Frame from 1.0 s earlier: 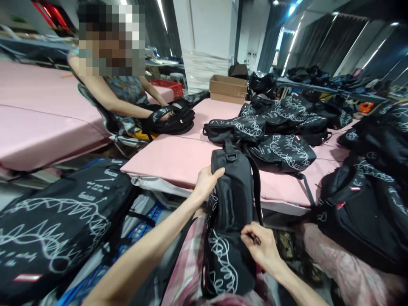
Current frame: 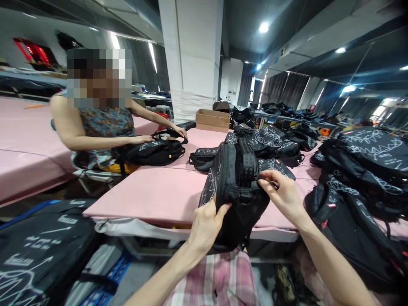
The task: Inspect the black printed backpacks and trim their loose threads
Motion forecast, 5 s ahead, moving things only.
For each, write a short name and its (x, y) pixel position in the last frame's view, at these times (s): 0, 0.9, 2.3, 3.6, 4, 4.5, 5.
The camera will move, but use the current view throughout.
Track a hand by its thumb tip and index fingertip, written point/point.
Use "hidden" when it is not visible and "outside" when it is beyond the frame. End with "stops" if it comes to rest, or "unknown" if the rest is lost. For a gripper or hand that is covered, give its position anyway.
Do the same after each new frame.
black backpack with white print: (233, 191) (226, 185) (223, 213) (224, 209) (228, 203) (236, 208) (230, 208)
small black thread snips: (273, 184) (271, 172) (229, 159) hidden (269, 176) (263, 178) (289, 198)
left hand: (226, 202)/(226, 204) (243, 190)/(243, 173) (233, 210)/(228, 197) (232, 181)/(209, 187) (262, 184)/(249, 184) (267, 183)/(258, 174) (254, 178)/(250, 178)
right hand: (259, 182)/(259, 178) (262, 168)/(261, 171) (220, 162)/(223, 166) (226, 152)/(231, 161) (261, 179)/(258, 178) (255, 178)/(255, 180) (275, 191)/(272, 202)

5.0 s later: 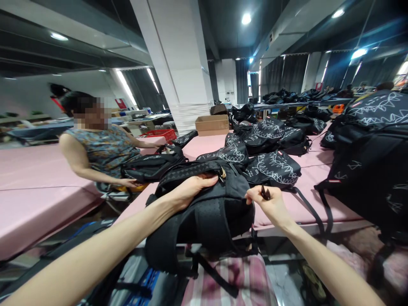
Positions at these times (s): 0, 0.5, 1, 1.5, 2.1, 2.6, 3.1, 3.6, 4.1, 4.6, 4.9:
black backpack with white print: (200, 214) (201, 214) (197, 215) (195, 217) (200, 218) (208, 222) (201, 244) (209, 236) (205, 240) (202, 242) (201, 241)
small black thread snips: (265, 194) (260, 168) (240, 193) (244, 192) (246, 196) (260, 195) (266, 174) (239, 229) (231, 218) (202, 221) (200, 219)
left hand: (224, 179)/(225, 179) (222, 183)/(224, 182) (172, 172)/(183, 170) (189, 225)/(194, 232) (197, 233)/(196, 244) (215, 239)/(216, 246) (177, 185)/(194, 189) (198, 228)/(209, 234) (195, 244)/(201, 242) (182, 247)/(185, 242) (181, 246)/(184, 244)
right hand: (248, 189)/(248, 201) (246, 170)/(244, 177) (219, 199)/(218, 196) (229, 195)/(234, 194) (230, 197)/(234, 197) (244, 197)/(246, 194) (242, 177)/(248, 181) (229, 230)/(239, 234) (226, 223)/(229, 214) (202, 223)/(202, 221) (197, 224)/(199, 222)

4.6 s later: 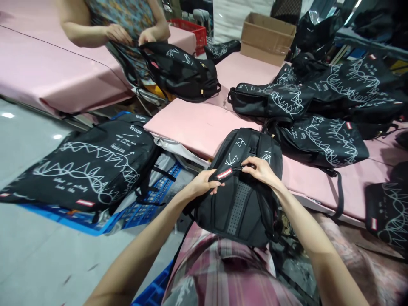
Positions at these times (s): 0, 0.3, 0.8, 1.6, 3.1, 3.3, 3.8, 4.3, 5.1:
black backpack with white print: (241, 187) (241, 187) (240, 187) (238, 187) (236, 190) stops
small black thread snips: (243, 167) (242, 165) (244, 163) (242, 160) (244, 162) (249, 159) (243, 157) (241, 157) (240, 157)
left hand: (224, 184)/(223, 179) (223, 184)/(223, 180) (223, 183)/(223, 181) (223, 182)/(223, 179) (224, 181)/(226, 180) (221, 179)/(225, 178) (220, 176)/(224, 177) stops
right hand: (243, 169)/(242, 167) (239, 168)/(240, 166) (241, 166)/(240, 165) (238, 165)/(238, 162) (247, 161)/(247, 158) (245, 162)/(245, 158) (242, 160)/(241, 156) stops

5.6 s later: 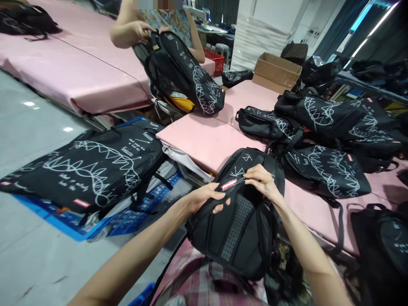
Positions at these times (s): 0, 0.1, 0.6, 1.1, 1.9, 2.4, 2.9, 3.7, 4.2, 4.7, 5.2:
black backpack with white print: (237, 212) (236, 213) (237, 215) (245, 223) (242, 226) (242, 226) (242, 224) (243, 219) stops
small black thread snips: (244, 179) (243, 179) (237, 187) (274, 209) (273, 209) (271, 205) (268, 208) (275, 203) (271, 204) (275, 207) (274, 203)
left hand: (227, 196)/(229, 199) (228, 197)/(229, 200) (239, 201)/(240, 202) (268, 211)/(270, 196) (261, 214)/(266, 195) (260, 215)/(264, 198) (262, 214)/(267, 198) (253, 214)/(258, 199) (256, 214)/(258, 197) (255, 213)/(258, 198) (254, 211)/(256, 197)
right hand: (245, 183)/(243, 178) (245, 184)/(242, 179) (241, 192)/(238, 188) (275, 213)/(275, 205) (272, 210)/(270, 204) (271, 207)/(267, 201) (268, 211)/(266, 204) (272, 201)/(270, 198) (270, 203)/(267, 199) (273, 205)/(271, 201) (271, 201)/(267, 198)

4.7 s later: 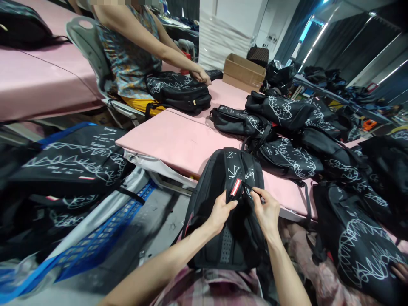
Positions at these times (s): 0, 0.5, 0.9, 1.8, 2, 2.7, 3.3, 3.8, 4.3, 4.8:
black backpack with white print: (227, 211) (228, 209) (227, 209) (227, 210) (226, 209) (228, 207) (227, 207) (227, 206) (228, 203) (227, 201)
small black thread snips: (256, 194) (255, 191) (254, 190) (247, 183) (245, 185) (246, 190) (243, 188) (234, 188) (233, 188) (225, 191)
left hand: (240, 202)/(240, 189) (238, 201)/(238, 189) (235, 201)/(237, 190) (227, 201)/(233, 191) (225, 201)/(231, 190) (223, 205)/(229, 194) (222, 206)/(231, 195) (214, 198)/(212, 185) (218, 191)/(217, 193) (212, 188)/(212, 192)
right hand: (254, 192)/(252, 189) (252, 189)/(249, 188) (250, 188)/(247, 185) (248, 185)/(246, 183) (248, 186)/(245, 184) (250, 191)/(248, 190) (247, 189)/(243, 187) (234, 187)/(232, 184) (232, 189)/(230, 187) (223, 191)/(221, 189)

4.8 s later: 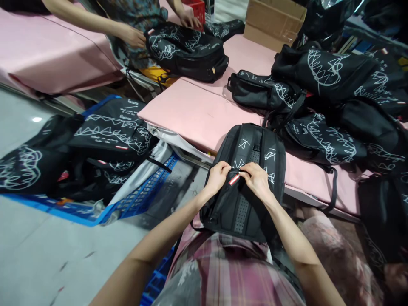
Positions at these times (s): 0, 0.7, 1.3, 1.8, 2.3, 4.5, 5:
black backpack with white print: (244, 183) (245, 185) (251, 170) (256, 163) (253, 170) (246, 170) (254, 172)
small black thread snips: (242, 173) (293, 186) (301, 137) (300, 136) (307, 161) (301, 163) (308, 168)
left hand: (229, 168)/(229, 172) (234, 185)/(232, 180) (269, 108)/(270, 110) (295, 119)/(290, 126) (291, 127)/(283, 130) (245, 111)/(240, 111) (299, 161)/(290, 157)
right hand: (240, 172)/(238, 170) (290, 183)/(288, 183) (293, 133)/(291, 139) (290, 139)/(287, 139) (298, 159)/(294, 163) (294, 161)/(290, 166) (300, 163)/(296, 167)

